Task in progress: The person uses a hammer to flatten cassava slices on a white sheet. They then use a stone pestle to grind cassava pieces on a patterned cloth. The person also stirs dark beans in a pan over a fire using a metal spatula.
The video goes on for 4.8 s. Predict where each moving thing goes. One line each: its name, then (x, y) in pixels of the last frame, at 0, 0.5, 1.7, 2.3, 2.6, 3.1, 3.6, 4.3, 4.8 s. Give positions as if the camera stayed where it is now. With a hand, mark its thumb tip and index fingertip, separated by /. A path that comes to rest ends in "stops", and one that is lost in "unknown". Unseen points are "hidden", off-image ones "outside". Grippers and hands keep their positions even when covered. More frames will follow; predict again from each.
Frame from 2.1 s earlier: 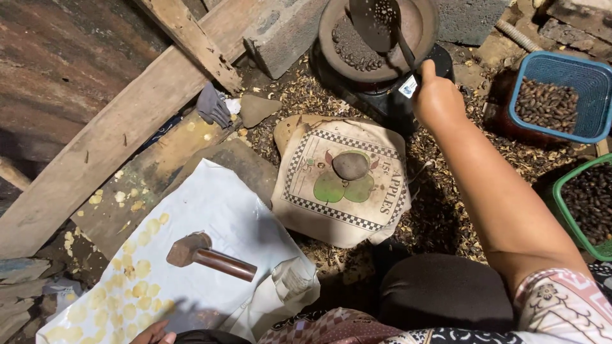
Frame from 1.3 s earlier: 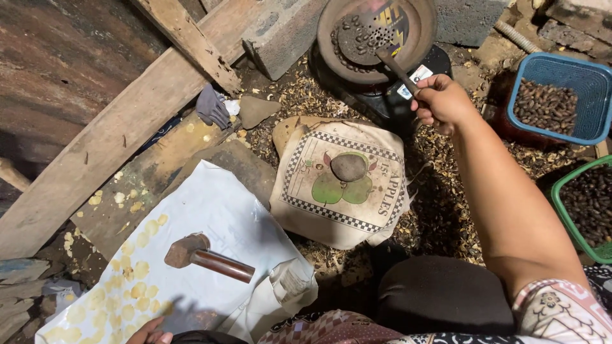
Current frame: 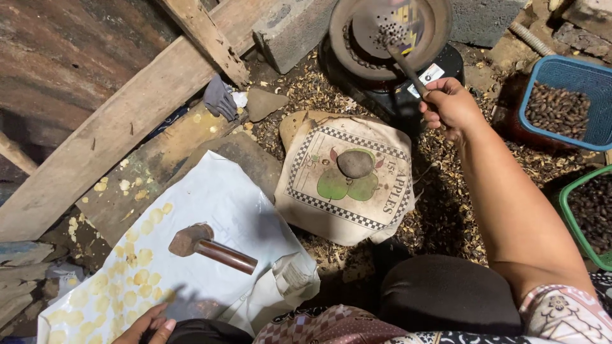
slotted metal spatula: (392, 50) (388, 58) (423, 12) (367, 36) (364, 47) (360, 88) stops
round grey stone pestle: (355, 163) (355, 163) (355, 163) (355, 163) (355, 163) (358, 150) (343, 160) (343, 158) (339, 154)
left hand: (169, 325)/(164, 310) (247, 268)/(248, 243) (316, 153)/(320, 149) (318, 174)/(316, 166) (317, 176)/(312, 161) (321, 175)/(316, 169) (312, 174)/(311, 166) (323, 176)/(312, 163) (309, 174)/(305, 169)
right hand: (428, 94)/(430, 88) (428, 99)/(426, 94) (450, 59)/(458, 42) (410, 81)/(411, 65) (407, 77)/(413, 71) (341, 159)/(343, 146) (328, 171)/(324, 151) (326, 167)/(324, 146) (330, 166)/(329, 149)

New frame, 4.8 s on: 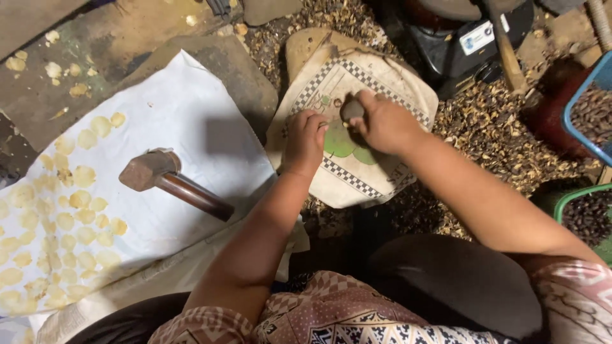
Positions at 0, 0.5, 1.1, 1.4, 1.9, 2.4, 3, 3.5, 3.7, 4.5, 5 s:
round grey stone pestle: (354, 110) (341, 121) (348, 119) (344, 114) (339, 121) (333, 121) (378, 105) (350, 118) (364, 104) (402, 107) (402, 107)
left hand: (328, 126)/(326, 119) (326, 129)/(327, 114) (336, 131)/(331, 120) (318, 136)/(319, 126) (321, 131)/(318, 124) (319, 134)/(317, 125) (340, 121)/(339, 114) (345, 145)/(336, 131) (348, 139)/(343, 130) (356, 128)/(352, 131) (337, 132)/(343, 127)
right hand: (358, 124)/(360, 103) (344, 138)/(343, 109) (350, 134)/(352, 107) (345, 127)/(348, 99) (345, 137)/(343, 111) (337, 137)/(335, 110) (377, 118)/(387, 95) (353, 131)/(353, 107) (364, 115)/(370, 92) (355, 137)/(347, 120) (442, 32)/(441, 15)

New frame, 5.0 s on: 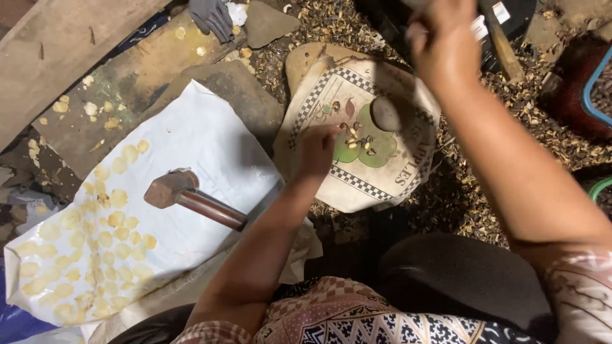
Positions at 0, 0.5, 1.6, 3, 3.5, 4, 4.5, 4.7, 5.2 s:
hammer with brown handle: (188, 198) (188, 198) (188, 198) (188, 198) (188, 198) (207, 168) (165, 149) (154, 139) (154, 129)
left hand: (334, 137)/(340, 132) (339, 139)/(339, 131) (355, 149)/(354, 144) (322, 122)/(328, 118) (26, 185)/(27, 158) (174, 148)/(171, 140) (169, 156)/(166, 153) (153, 162)/(151, 165) (155, 168)/(144, 169)
right hand: (426, 31)/(422, 15) (356, 138)/(357, 129) (362, 129)/(367, 154) (337, 130)/(335, 112) (218, 182)/(210, 167) (204, 177)/(224, 163) (169, 157)/(186, 143) (156, 147)/(180, 137) (156, 134)/(178, 125)

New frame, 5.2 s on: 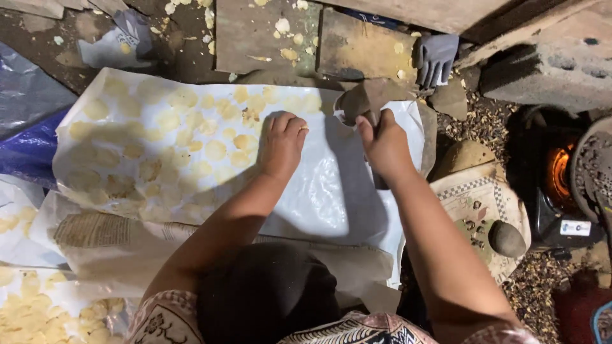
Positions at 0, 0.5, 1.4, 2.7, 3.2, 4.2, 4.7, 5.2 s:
hammer with brown handle: (371, 118) (390, 119) (346, 123) (328, 128) (315, 122) (302, 131) (292, 143) (291, 130)
left hand: (309, 131)/(304, 124) (313, 128)/(311, 123) (296, 129)/(295, 106) (272, 133)/(278, 121) (274, 128)/(271, 106) (262, 145)/(261, 141) (252, 147)/(247, 146) (240, 143)/(231, 126)
right hand: (362, 120)/(376, 127) (371, 132)/(375, 140) (338, 130)/(350, 137) (317, 136)/(336, 137) (300, 127)/(320, 130) (293, 139)/(315, 133) (280, 155)/(301, 159) (280, 142)/(307, 129)

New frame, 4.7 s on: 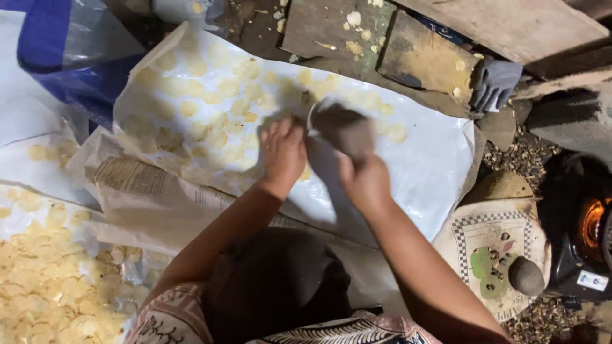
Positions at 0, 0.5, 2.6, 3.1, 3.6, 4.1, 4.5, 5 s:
hammer with brown handle: (351, 143) (349, 133) (507, 261) stops
left hand: (305, 139)/(301, 137) (295, 133)/(290, 114) (315, 181)/(318, 168) (305, 188)/(322, 159) (294, 187)/(311, 156) (318, 196)/(326, 165) (317, 200)/(327, 169) (343, 217)/(352, 184)
right hand: (337, 153)/(354, 161) (338, 140)/(363, 133) (597, 313)/outside (590, 308)/(603, 300) (593, 305)/(591, 294) (610, 319)/(603, 313) (594, 318)/(595, 320) (601, 328)/(602, 324)

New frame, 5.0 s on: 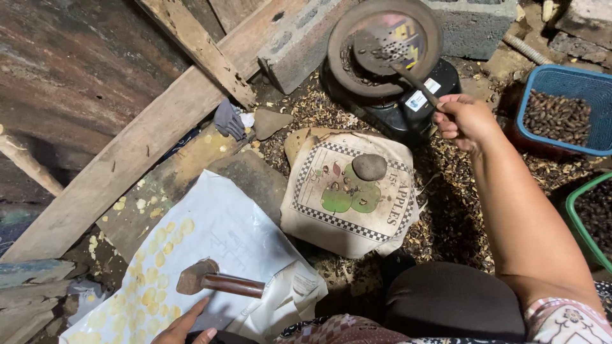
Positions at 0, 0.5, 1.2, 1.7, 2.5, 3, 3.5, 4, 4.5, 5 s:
slotted metal spatula: (396, 66) (383, 74) (384, 74) (390, 78) (375, 80) (424, 48) (365, 83) (380, 78) (381, 103) (381, 103)
round grey stone pestle: (369, 167) (369, 167) (369, 167) (369, 167) (369, 167) (369, 167) (369, 167) (369, 167) (369, 167) (370, 179)
left hand: (211, 331)/(205, 301) (212, 338)/(206, 306) outside/(216, 327) outside/(227, 336) (308, 116)/(318, 119) (326, 143)/(332, 145) (313, 197)/(319, 198) (279, 196)/(280, 204) (329, 195)/(330, 192) (329, 198)/(328, 190)
right hand: (444, 106)/(440, 103) (433, 112)/(431, 106) (429, 115)/(420, 104) (425, 120)/(413, 114) (429, 133)/(422, 123) (455, 92)/(462, 68) (403, 106)/(396, 104) (417, 89)/(433, 82) (367, 202)/(369, 198) (359, 194)/(365, 169)

